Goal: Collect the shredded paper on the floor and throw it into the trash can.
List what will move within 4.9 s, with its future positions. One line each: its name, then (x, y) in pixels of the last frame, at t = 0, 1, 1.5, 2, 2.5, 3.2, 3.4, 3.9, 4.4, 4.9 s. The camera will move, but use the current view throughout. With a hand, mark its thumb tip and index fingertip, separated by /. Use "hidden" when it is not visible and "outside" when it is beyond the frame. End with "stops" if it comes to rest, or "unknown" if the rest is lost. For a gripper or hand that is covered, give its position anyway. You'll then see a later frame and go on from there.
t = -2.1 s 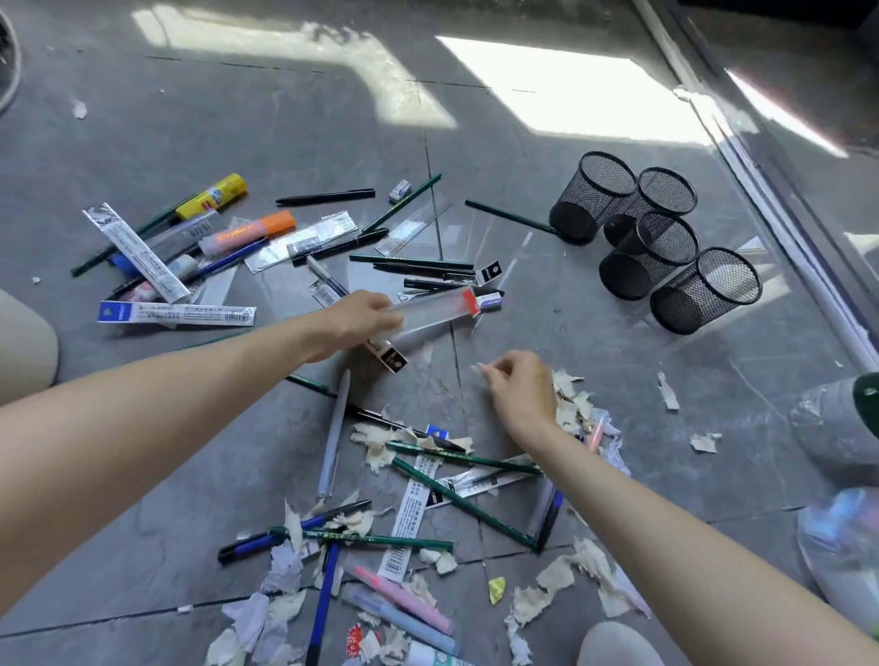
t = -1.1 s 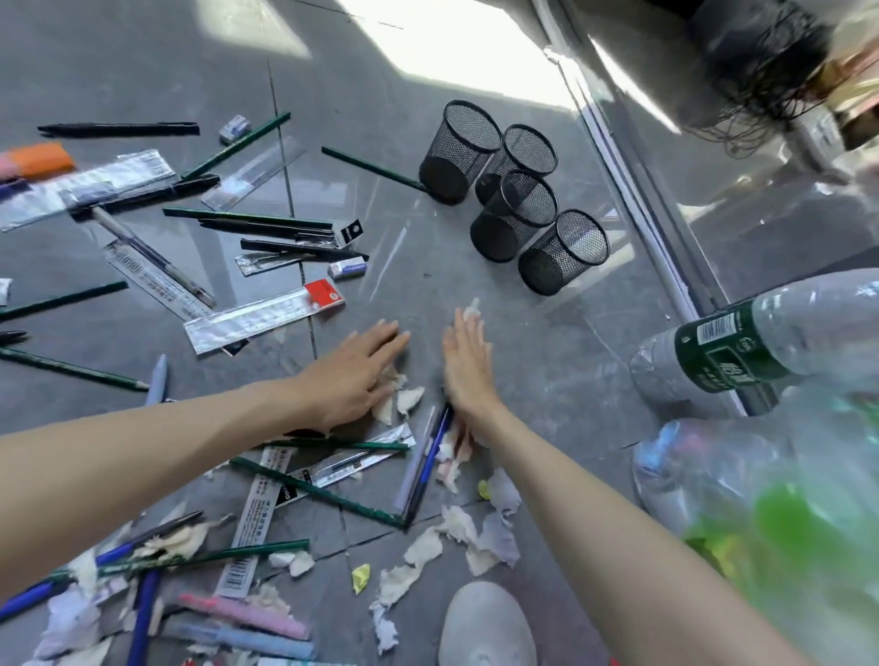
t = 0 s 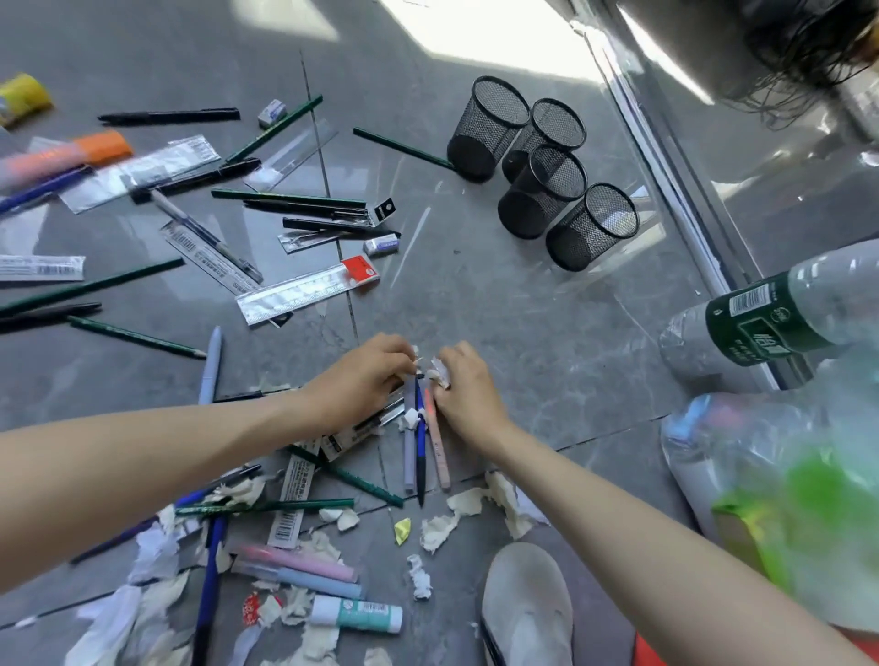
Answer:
small handful of paper scraps: (431, 371) (309, 213) outside outside outside outside outside hidden hidden hidden
translucent grey pen: (409, 446) (409, 446) hidden hidden hidden hidden hidden hidden (400, 342) (369, 348)
left hand: (399, 378)/(415, 373) (310, 209)/(320, 173) outside outside outside outside (67, 275)/(88, 228) (311, 404)/(330, 382) (380, 393)/(398, 345) (369, 367)/(383, 327)
right hand: (435, 383)/(436, 383) (332, 163)/(306, 166) outside outside outside outside (158, 256)/(136, 250) (345, 333)/(338, 315) (449, 343)/(440, 345) (379, 333)/(363, 301)

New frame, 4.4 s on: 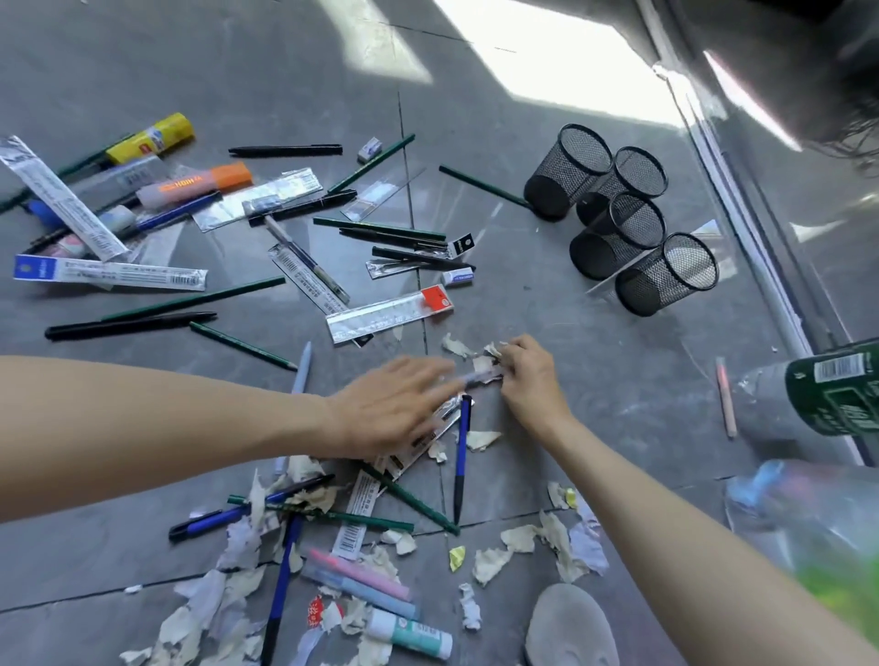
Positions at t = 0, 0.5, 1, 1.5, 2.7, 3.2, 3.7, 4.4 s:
blue and black pen: (461, 457) (461, 457) (461, 457) (461, 457) (461, 457) (437, 339) (434, 327) (371, 277)
refill packet with black end: (419, 439) (419, 439) (419, 439) (419, 439) (438, 417) (433, 402) (426, 386) (408, 318)
translucent grey pen: (478, 378) (450, 381) (423, 384) (389, 343) (328, 261) stops
left hand: (448, 420)/(466, 375) (438, 394)/(453, 356) (378, 378)/(393, 372) (358, 360)/(369, 336) (426, 461)/(460, 424) (409, 357)/(418, 327) (400, 340)/(431, 331) (362, 306)/(361, 292)
right hand: (512, 377)/(503, 377) (448, 361)/(435, 328) (472, 388)/(425, 341) (407, 403)/(401, 357) (476, 419)/(489, 373) (439, 426)/(474, 378) (446, 413)/(443, 370) (371, 407)/(375, 357)

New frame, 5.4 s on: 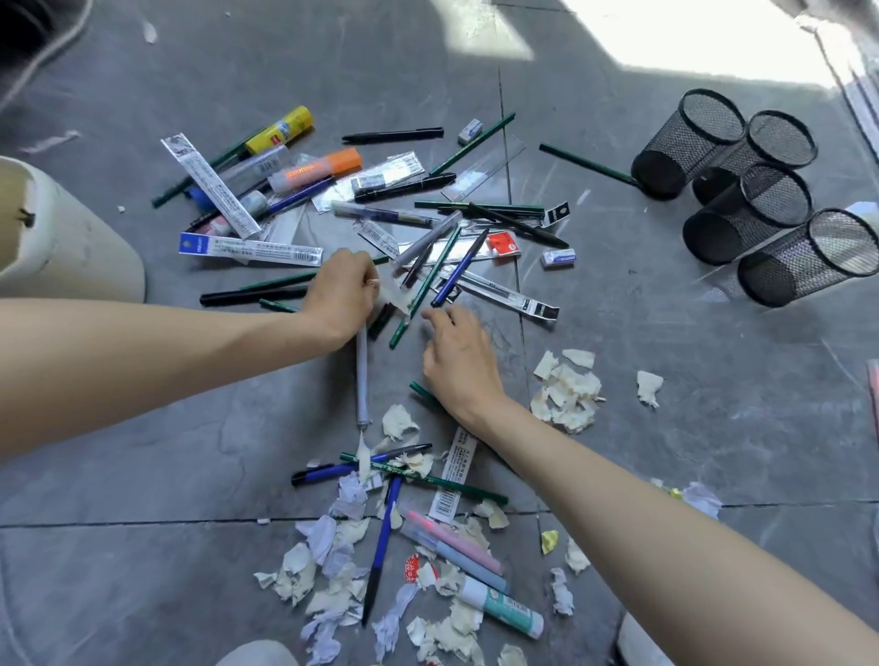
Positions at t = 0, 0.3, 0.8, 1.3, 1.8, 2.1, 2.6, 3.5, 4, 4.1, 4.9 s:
large pile of paper scraps: (566, 391) (566, 391) (566, 391) (566, 391) (550, 388) (565, 372) (565, 372) (580, 397) (559, 456) (566, 449) (571, 437)
green pencil: (433, 401) (433, 401) (433, 401) (433, 401) (433, 401) (479, 445) (458, 459) (470, 342) (466, 300) (464, 299) (402, 290)
green pencil: (426, 479) (426, 479) (426, 479) (426, 479) (426, 479) (426, 479) (426, 479) (426, 479) (426, 479) (426, 479) (442, 399)
refill packet with blue end: (455, 470) (455, 470) (455, 470) (455, 470) (455, 470) (464, 451) (443, 435) (451, 367) (461, 318) (461, 320) (446, 322)
left hand: (368, 278)/(370, 283) (353, 287)/(363, 284) (367, 302)/(380, 265) (381, 270)/(389, 272) (511, 375)/(547, 346) (454, 423)/(470, 410) (421, 399)/(438, 405) (431, 335)/(439, 336) (437, 321)/(423, 309) (430, 323)/(422, 312) (447, 404)/(433, 396)
right hand: (435, 336)/(425, 308) (411, 324)/(402, 308) (412, 319)/(400, 303) (431, 289)/(447, 326) (567, 348)/(568, 350) (512, 412)/(506, 396) (520, 419)/(523, 419) (519, 386)/(524, 358) (522, 409)/(526, 403) (523, 383)/(527, 378) (477, 412)/(470, 406)

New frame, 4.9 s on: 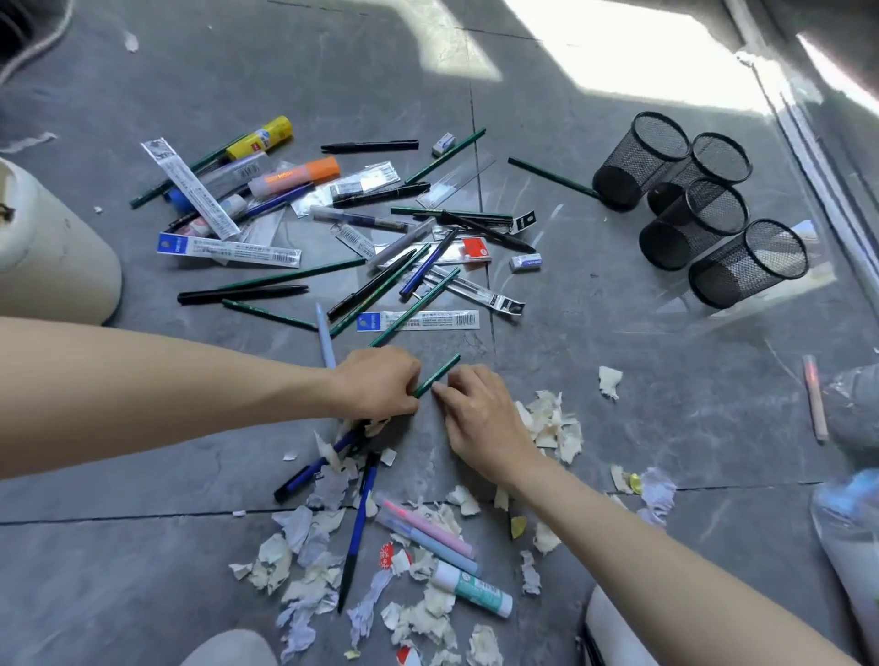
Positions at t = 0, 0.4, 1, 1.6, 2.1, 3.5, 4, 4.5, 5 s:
blue and black pen: (321, 461) (321, 461) (321, 461) (321, 461) (319, 439) (310, 352) stops
blue and black pen: (357, 531) (357, 531) (357, 531) (357, 531) (357, 531) (353, 534) (350, 529) (361, 504) (346, 520)
green pencil: (416, 393) (418, 348) (411, 314) stops
green pencil: (379, 291) (379, 291) (303, 384) (249, 335) stops
pale blue pen: (328, 354) (328, 354) (328, 363) (317, 330) stops
white and blue eraser: hidden hidden hidden hidden hidden (307, 487) (315, 396) stops
pink and blue highlighter pair: (427, 534) (427, 534) (427, 534) (427, 534) (427, 534) (427, 534) (427, 534) (427, 534) (425, 559)
left hand: (420, 398)/(407, 390) (407, 347)/(407, 355) (331, 376)/(332, 358) (333, 423)/(317, 406) (291, 458)/(280, 456) (294, 491)/(280, 474) (272, 499)/(268, 491) (324, 571)/(357, 516) (281, 464)/(340, 438)
right hand: (449, 404)/(442, 400) (393, 398)/(385, 370) (363, 391)/(367, 383) (382, 426)/(400, 419) (333, 488)/(338, 452) (348, 469)/(362, 452) (360, 445)/(377, 437) (381, 448)/(405, 457) (378, 500)/(398, 490)

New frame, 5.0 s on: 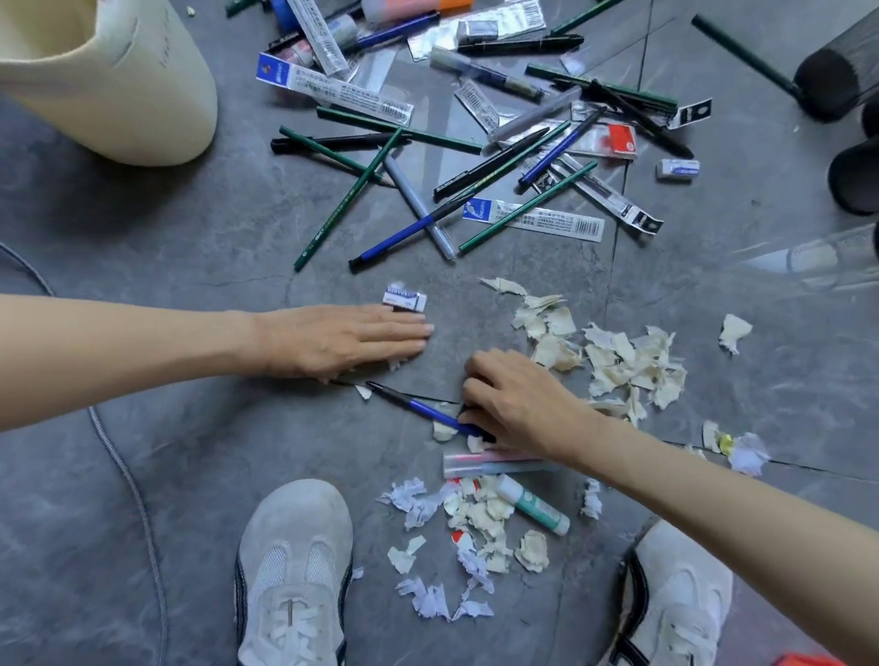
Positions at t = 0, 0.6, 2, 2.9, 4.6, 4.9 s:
large pile of paper scraps: (629, 365) (595, 357) (586, 346) (590, 339) (293, 36) outside
left hand: (368, 343)/(429, 330) (577, 298)/(589, 258) (574, 332)/(588, 267) (597, 326)/(600, 304) outside outside
right hand: (458, 399)/(479, 394) (651, 349)/(692, 332) (653, 331)/(668, 296) (615, 325)/(613, 301) outside outside

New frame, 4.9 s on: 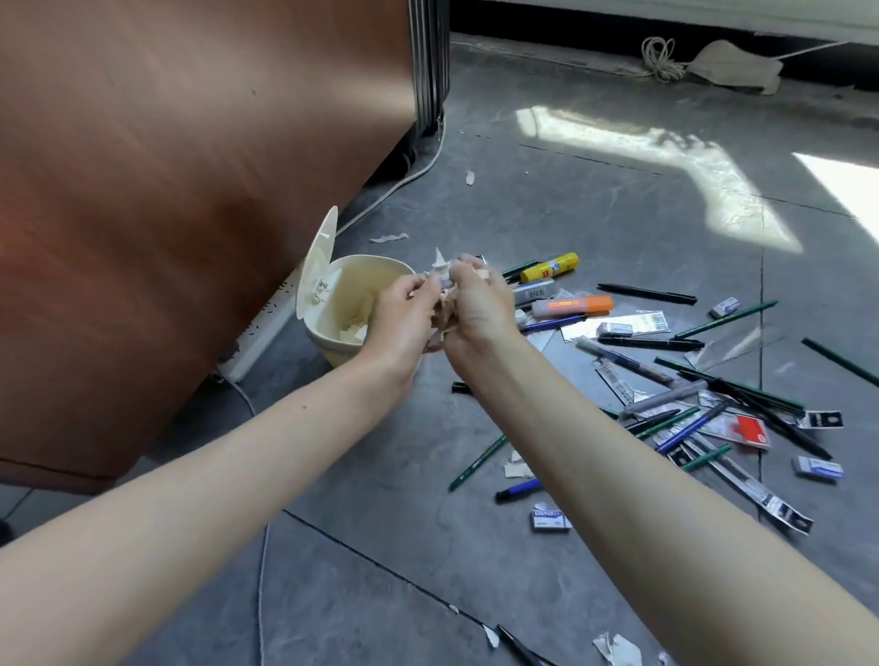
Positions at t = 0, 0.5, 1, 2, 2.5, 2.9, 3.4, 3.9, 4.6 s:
large pile of paper scraps: (444, 295) (355, 295) (356, 301) (366, 315) stops
blue and black pen: (522, 490) (522, 490) (522, 490) (522, 490) (548, 506) (578, 537) (584, 481) (609, 506) (609, 506)
blue and black pen: (522, 650) (522, 650) (522, 650) (522, 650) (522, 650) (522, 650) (522, 650) outside (580, 513)
white and blue eraser: (551, 520) (551, 520) (551, 520) (551, 520) (551, 522) (562, 508) (575, 491) hidden hidden
left hand: (435, 276)/(448, 284) (343, 295)/(362, 283) (323, 359)/(356, 296) (480, 471)/(493, 466) (508, 522)/(518, 479) (509, 521)/(523, 475) (512, 617)/(542, 571) (533, 638)/(534, 640) (550, 522)/(576, 494)
right hand: (447, 272)/(456, 260) (358, 281)/(358, 268) (369, 252)/(352, 241) (509, 467)/(527, 438) (536, 530)/(539, 477) (590, 538)/(589, 536) (587, 497)/(596, 481) (638, 582)/(634, 570) outside

